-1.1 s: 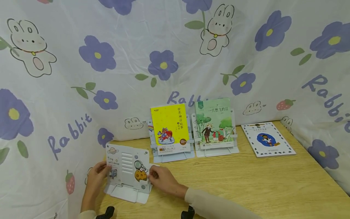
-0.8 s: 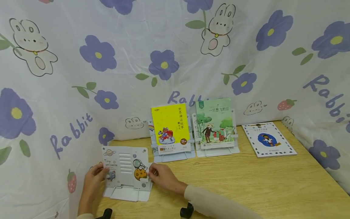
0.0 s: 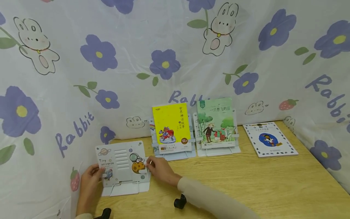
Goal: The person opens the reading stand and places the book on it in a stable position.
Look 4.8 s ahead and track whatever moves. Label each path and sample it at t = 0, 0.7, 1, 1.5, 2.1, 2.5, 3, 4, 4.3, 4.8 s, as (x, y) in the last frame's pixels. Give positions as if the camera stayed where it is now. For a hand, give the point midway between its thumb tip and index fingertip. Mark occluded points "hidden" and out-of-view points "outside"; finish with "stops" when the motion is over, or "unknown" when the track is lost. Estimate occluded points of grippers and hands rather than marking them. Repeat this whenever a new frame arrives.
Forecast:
white reading stand with space cartoon print: (124, 166) (125, 158) (126, 154) (127, 150) (128, 146) stops
left hand: (100, 164) (102, 158) (104, 154) (105, 150) (107, 146) (107, 145) (107, 143) (129, 135) (142, 135) (168, 138)
right hand: (142, 164) (143, 154) (144, 151) (145, 149) (144, 149) (144, 150) (146, 150) (163, 144) (172, 142) (189, 141)

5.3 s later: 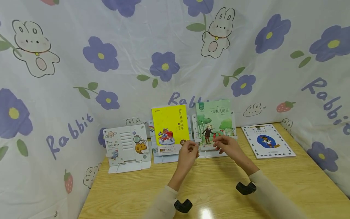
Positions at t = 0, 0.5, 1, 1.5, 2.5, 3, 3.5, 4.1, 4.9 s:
white book with blue circle and dotted border: (267, 141) (267, 141) (267, 141) (267, 141) (265, 145) (263, 147) (263, 149) (263, 150) (263, 153)
left hand: (193, 144) (212, 150) (227, 152) (239, 156) (242, 156) (242, 157) (238, 156) (240, 155) (242, 159)
right hand: (209, 140) (232, 137) (255, 139) (279, 145) (274, 157) unknown

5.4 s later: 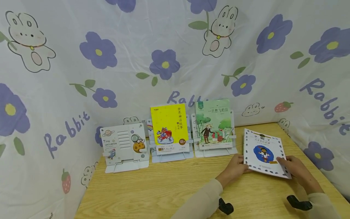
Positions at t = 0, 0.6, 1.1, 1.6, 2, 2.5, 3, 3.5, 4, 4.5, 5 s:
white book with blue circle and dotted border: (264, 153) (262, 149) (253, 143) (239, 141) (227, 141) (211, 139) (197, 139) (189, 136) (175, 136) (161, 136) (148, 135)
left hand: (241, 160) (236, 157) (228, 149) (214, 142) (203, 141) (189, 138) (175, 138) (166, 137) (154, 138) (140, 138) (128, 137)
right hand: (275, 157) (272, 152) (263, 146) (248, 142) (236, 142) (220, 140) (207, 140) (199, 138) (187, 138) (174, 139) (162, 136)

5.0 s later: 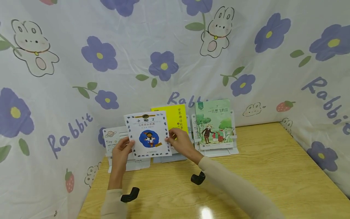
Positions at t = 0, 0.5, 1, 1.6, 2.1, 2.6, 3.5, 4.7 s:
white book with blue circle and dotted border: (148, 135) (137, 133) (125, 132) (117, 135) (118, 136) (118, 137) (123, 138) (123, 143)
left hand: (129, 137) (119, 134) (108, 135) (101, 136) (102, 138) (102, 139) (103, 140) (102, 145)
right hand: (162, 137) (152, 135) (142, 133) (136, 134) (136, 135) (135, 136) (136, 140) (137, 143)

